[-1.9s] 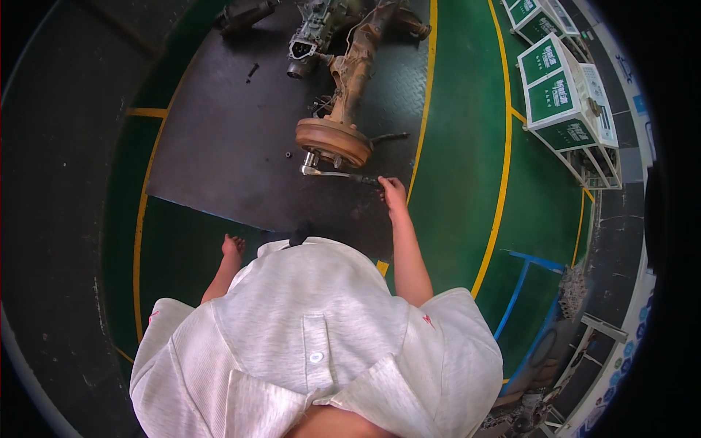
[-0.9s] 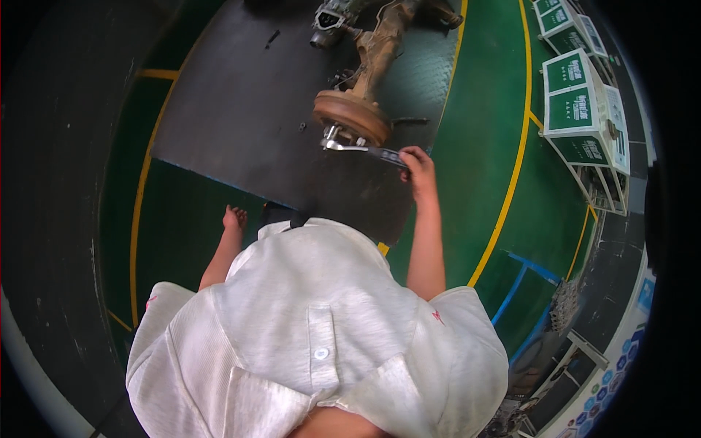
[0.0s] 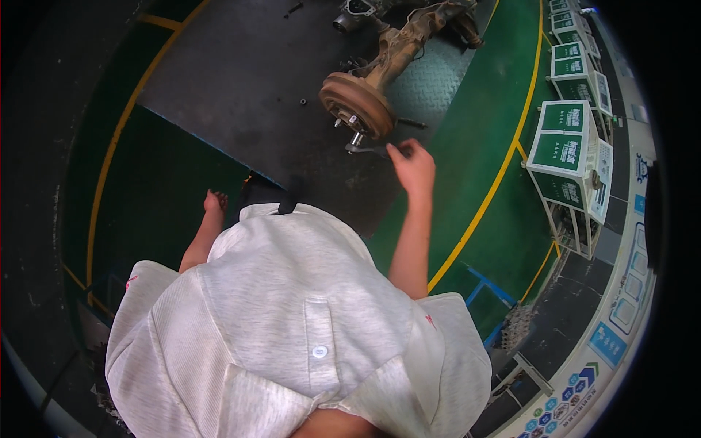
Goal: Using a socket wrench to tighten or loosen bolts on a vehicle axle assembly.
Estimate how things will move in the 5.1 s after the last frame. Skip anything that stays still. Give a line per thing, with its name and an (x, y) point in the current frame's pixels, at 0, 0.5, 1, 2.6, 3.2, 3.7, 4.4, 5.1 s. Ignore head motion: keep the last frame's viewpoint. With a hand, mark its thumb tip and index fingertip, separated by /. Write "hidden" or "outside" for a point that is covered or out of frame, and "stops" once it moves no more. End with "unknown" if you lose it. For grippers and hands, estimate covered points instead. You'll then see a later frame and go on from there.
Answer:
chrome ratchet wrench with black grip: (378, 150) (374, 146) (353, 151) (387, 157) (315, 111) (391, 164) (353, 143) (357, 139)
chrome socket: (357, 139) (353, 137) (328, 123) (352, 132) (339, 126) (361, 137) (327, 133) (335, 132)
left hand: (208, 188)/(220, 190) (206, 175)/(217, 179) (212, 160)/(222, 163) (213, 152)/(211, 135) (204, 128)/(193, 125) (204, 137)/(190, 127) (210, 152)/(202, 129) (204, 137)/(197, 135)
right hand: (392, 146)/(405, 148) (395, 143)/(396, 143) (379, 160)/(376, 167) (424, 168)/(424, 177) (293, 85)/(302, 90) (426, 174)/(427, 174) (377, 138)/(385, 141) (377, 126)/(384, 132)

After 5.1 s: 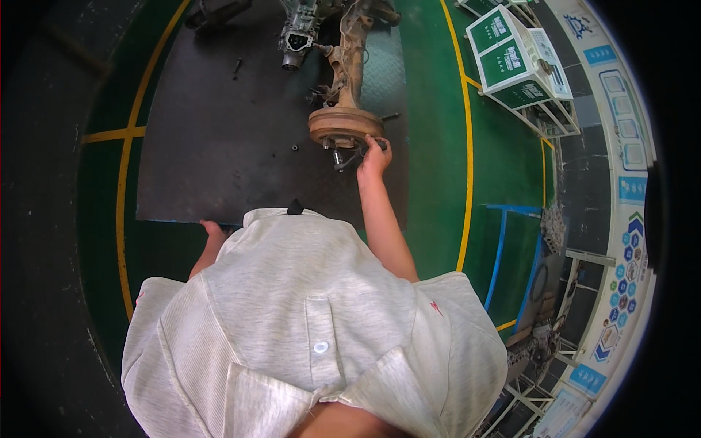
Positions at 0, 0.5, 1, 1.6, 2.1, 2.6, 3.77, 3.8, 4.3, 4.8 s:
chrome ratchet wrench with black grip: (357, 154) (353, 157) (350, 156) (356, 164) (365, 160) (350, 151) (373, 181) (372, 180) (375, 173) (389, 176)
chrome socket: (337, 158) (340, 157) (334, 154) (319, 153) (328, 148) (330, 146) (355, 151) stops
left hand: (216, 218)/(207, 220) (254, 186)/(248, 196) (324, 162)/(336, 172) (316, 159)/(321, 165) (326, 154)/(330, 160) (319, 154)/(333, 158) (338, 159)/(347, 162) (338, 160)/(348, 163) (338, 161)/(351, 163) (342, 163)/(356, 166)
right hand: (367, 136)/(375, 138) (364, 137)/(370, 141) (365, 138)/(367, 144) (382, 155)/(388, 162) (397, 152)/(400, 160) (364, 138)/(373, 139) (393, 184)/(406, 176) (391, 185)/(404, 175) (394, 175)/(406, 163) (416, 175)/(423, 165)

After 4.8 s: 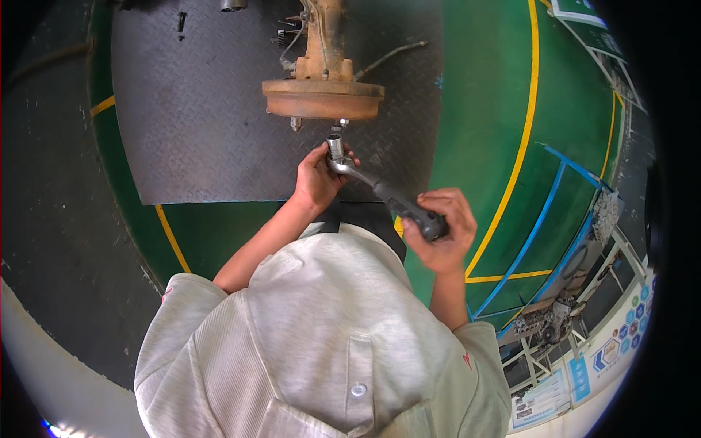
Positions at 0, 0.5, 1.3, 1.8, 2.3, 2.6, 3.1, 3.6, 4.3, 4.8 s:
chrome ratchet wrench with black grip: (379, 187) (373, 236) (410, 398) (448, 416) (496, 400) (495, 399) (475, 408) (471, 406) (468, 401) (481, 393)
chrome socket: (335, 147) (304, 169) (391, 436) (436, 417) (484, 404) (485, 402) (467, 410) (465, 408) (463, 403) (476, 393)
left hand: (323, 143)/(345, 145) (283, 199)/(308, 165) outside/(409, 421) (455, 427)/(451, 406) (505, 407)/(491, 395) (503, 403)/(491, 396) (481, 411)/(471, 406) (476, 407)/(467, 404) (471, 404)/(466, 399) (483, 395)/(480, 390)
right hand: (407, 218)/(424, 204) (412, 269)/(426, 255) (394, 359)/(419, 351) (430, 415)/(444, 412) (485, 396)/(486, 405) (484, 399)/(485, 400) (469, 407)/(467, 413) (467, 405)/(464, 409) (464, 404)/(463, 406) (477, 392)/(478, 391)

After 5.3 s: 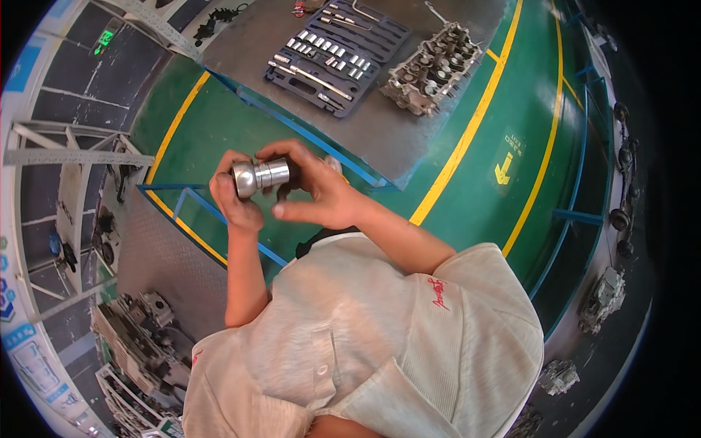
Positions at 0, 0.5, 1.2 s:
chrome ratchet wrench with black grip: (243, 181) (255, 67) (231, 58)
chrome socket: (275, 172) (275, 64) (351, 68)
left hand: (216, 172)/(252, 174) (253, 55)/(260, 71) (233, 37)/(241, 52)
right hand: (272, 193)/(268, 164) (274, 54)/(270, 66) (345, 66)/(355, 68)

